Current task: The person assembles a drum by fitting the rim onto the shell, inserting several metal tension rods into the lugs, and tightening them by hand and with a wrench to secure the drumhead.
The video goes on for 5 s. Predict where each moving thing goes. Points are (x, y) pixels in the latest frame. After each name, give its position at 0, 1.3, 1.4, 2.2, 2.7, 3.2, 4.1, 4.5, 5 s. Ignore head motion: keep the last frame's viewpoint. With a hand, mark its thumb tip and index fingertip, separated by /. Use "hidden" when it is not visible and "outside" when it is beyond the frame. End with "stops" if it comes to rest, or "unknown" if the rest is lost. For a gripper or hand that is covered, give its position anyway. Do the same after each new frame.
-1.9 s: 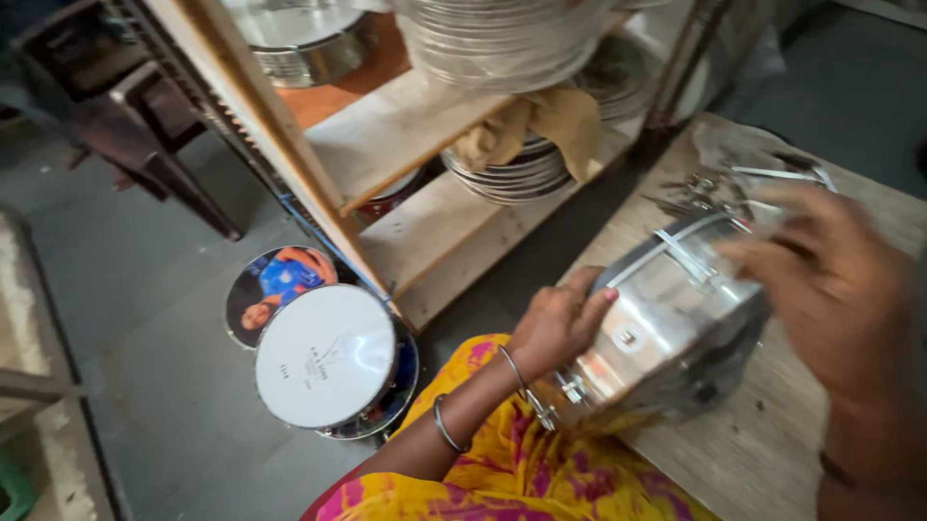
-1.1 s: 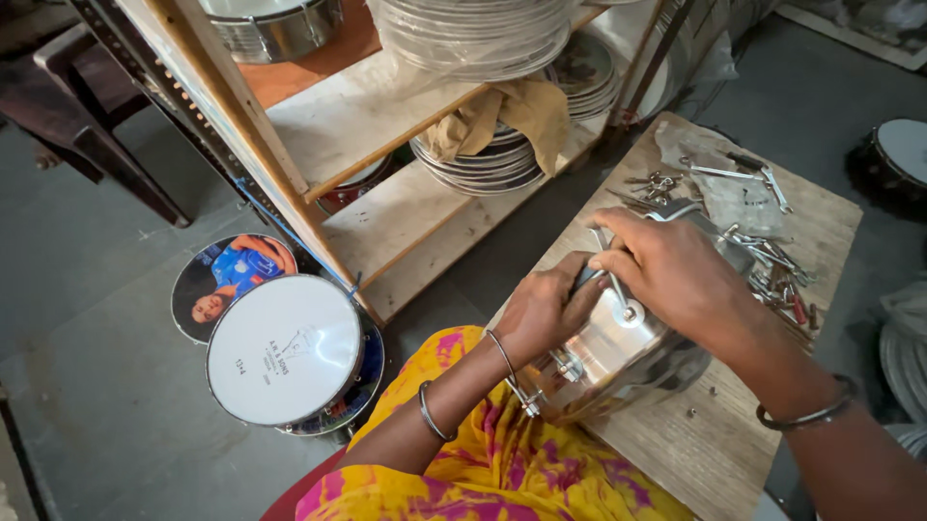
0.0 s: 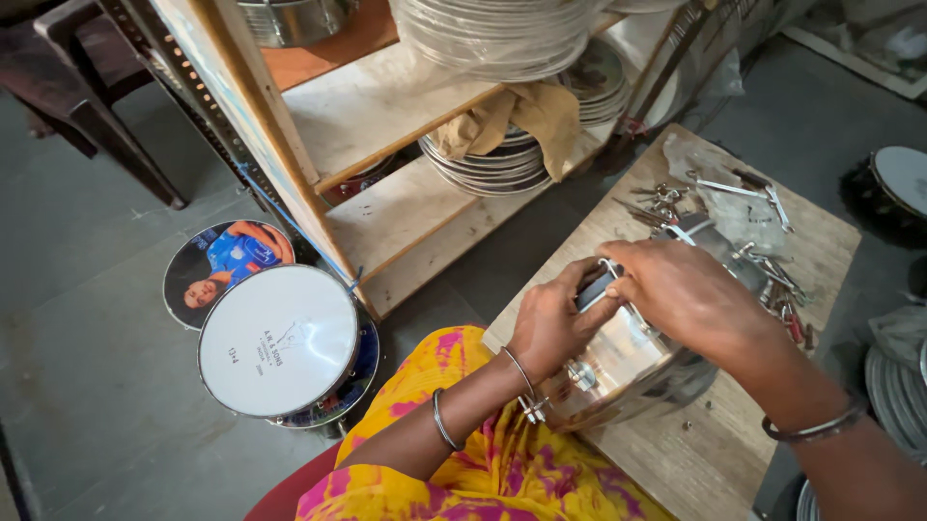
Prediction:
steel drum with black rim: (637, 340) (703, 331) (714, 343) (691, 317) (695, 329) stops
hooked metal tension rod: (626, 297) (668, 311) (682, 322) (680, 298) (678, 312) stops
small metal nut: hidden hidden hidden hidden (750, 395) (718, 358) (713, 351) stops
left hand: (621, 301)/(602, 263) (642, 308)/(643, 268) (658, 318)/(660, 279) (659, 294)/(651, 251) (655, 306)/(648, 268) (652, 305)/(645, 266) stops
right hand: (611, 284)/(603, 251) (817, 398)/(815, 395) (786, 428)/(797, 425) (722, 406)/(728, 409) (745, 399)/(750, 392) (709, 362)/(728, 348) (705, 355)/(719, 344) (713, 353)/(723, 351) (711, 351)/(722, 351)

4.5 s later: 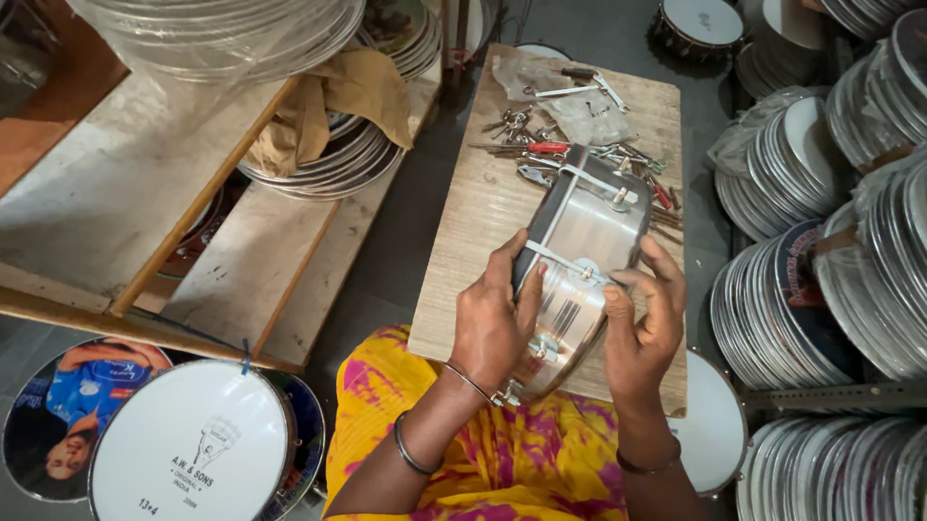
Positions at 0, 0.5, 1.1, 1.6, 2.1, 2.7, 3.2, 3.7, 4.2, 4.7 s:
steel drum with black rim: (579, 268) (579, 270) (579, 274) (576, 277) (577, 279) (581, 284) stops
hooked metal tension rod: (565, 262) (565, 261) (562, 263) (563, 267) (570, 269) (577, 273) stops
left hand: (536, 270)/(518, 231) (537, 272)/(517, 232) (536, 272)/(517, 234) (538, 277)/(516, 235) (549, 287)/(525, 239) (551, 293)/(531, 244) stops
right hand: (609, 284)/(616, 276) (608, 282)/(616, 275) (607, 286)/(614, 275) (600, 296)/(612, 278) (616, 281)/(618, 272) (623, 286)/(618, 281) (628, 332)/(651, 270) (616, 294)/(623, 282) (620, 301)/(623, 291) (627, 298)/(634, 281)

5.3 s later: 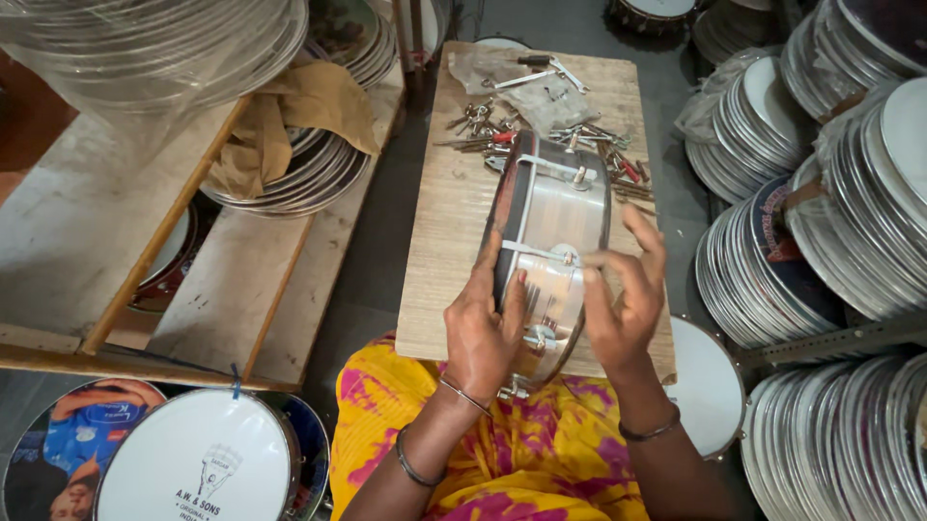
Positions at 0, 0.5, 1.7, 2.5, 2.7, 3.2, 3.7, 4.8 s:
steel drum with black rim: (549, 260) (547, 259) (547, 260) (545, 260) (544, 261) (547, 255) (547, 253) (528, 296)
hooked metal tension rod: (540, 253) (539, 251) (538, 252) (536, 252) (535, 252) (536, 247) (531, 243) (509, 312)
left hand: (519, 271)/(491, 229) (517, 270)/(488, 227) (517, 276)/(488, 233) (517, 276)/(480, 227) (517, 277)/(488, 231) (516, 271)/(487, 227) (511, 270)/(482, 226) (400, 419)/(400, 334)
right hand: (591, 268)/(596, 251) (623, 278)/(601, 248) (581, 259)/(584, 253) (568, 270)/(579, 254) (573, 267)/(579, 253) (571, 262)/(579, 245) (567, 253)/(575, 246) (580, 240)/(552, 240)

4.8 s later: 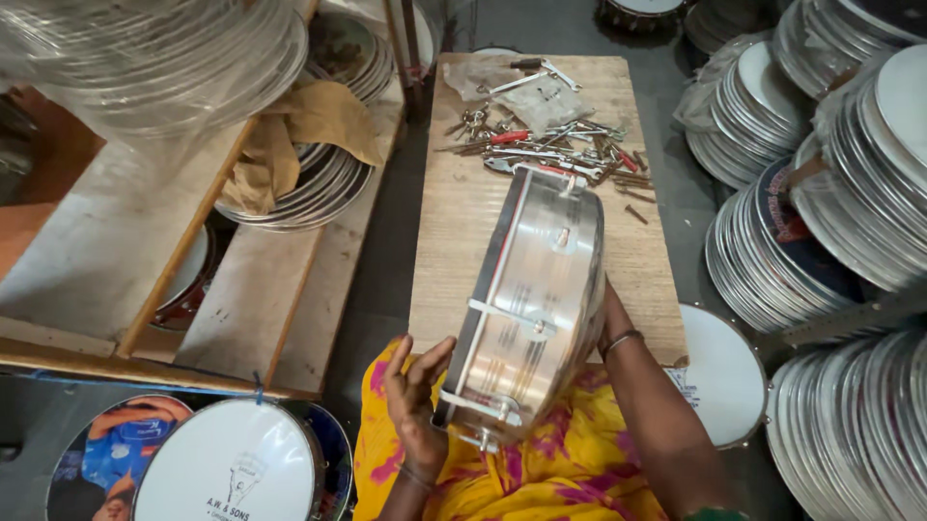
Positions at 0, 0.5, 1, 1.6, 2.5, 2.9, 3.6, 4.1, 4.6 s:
steel drum with black rim: (529, 301) (510, 296) (523, 273) (527, 270) (526, 273) (521, 284) (501, 301) (502, 309) (506, 307)
hooked metal tension rod: (507, 316) (475, 314) (493, 312) (490, 309) (497, 301) (501, 305) (494, 312) stops
hooked metal tension rod: hidden hidden hidden (575, 238) (612, 175) (639, 130) (489, 194) (477, 205) (477, 217)
left hand: (407, 422)/(406, 343) (358, 371)/(400, 298) (482, 255)/(468, 221) (475, 247)/(470, 224) (485, 241)/(477, 217) (483, 246)/(476, 222) (469, 252)/(462, 222) stops
right hand: (579, 244)/(552, 247) (578, 199)/(548, 199) (603, 235)/(595, 230) (585, 251)/(585, 243) (596, 222)/(595, 214) (649, 132)/(645, 94) (487, 194)/(453, 155) (489, 201)/(447, 179) (498, 211)/(462, 204)

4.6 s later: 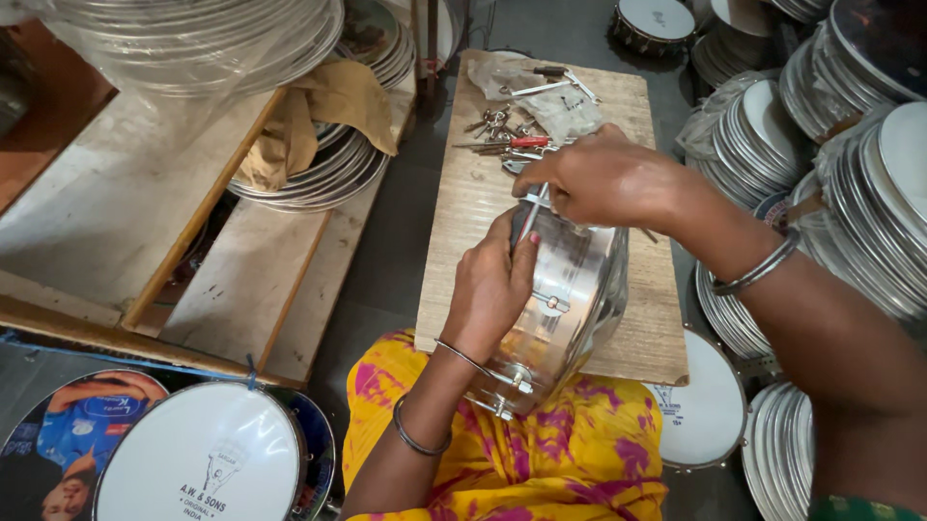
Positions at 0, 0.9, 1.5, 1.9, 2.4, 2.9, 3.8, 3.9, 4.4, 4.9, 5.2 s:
steel drum with black rim: (558, 297) (579, 272) (583, 273) (572, 274) (580, 284) stops
hooked metal tension rod: (547, 300) (554, 302) (550, 301) (549, 302) (573, 321) (604, 331) (595, 334) stops
hooked metal tension rod: (539, 201) (569, 211) (568, 211) (568, 213) (575, 227) (590, 238) stops
left hand: (532, 236)/(522, 209) (541, 239)/(527, 185) (542, 238)/(522, 187) (538, 240)/(520, 189) (548, 267)/(522, 208) (571, 295)/(535, 229) stops
right hand: (563, 198)/(523, 186) (642, 281)/(640, 268) (638, 269)/(637, 260) (618, 243)/(623, 228) (618, 247)/(624, 232) (631, 246)/(626, 239) (627, 255)/(629, 236) (631, 247)/(627, 237) (634, 241)/(625, 241) (635, 255)/(638, 243) (637, 250)/(636, 237)

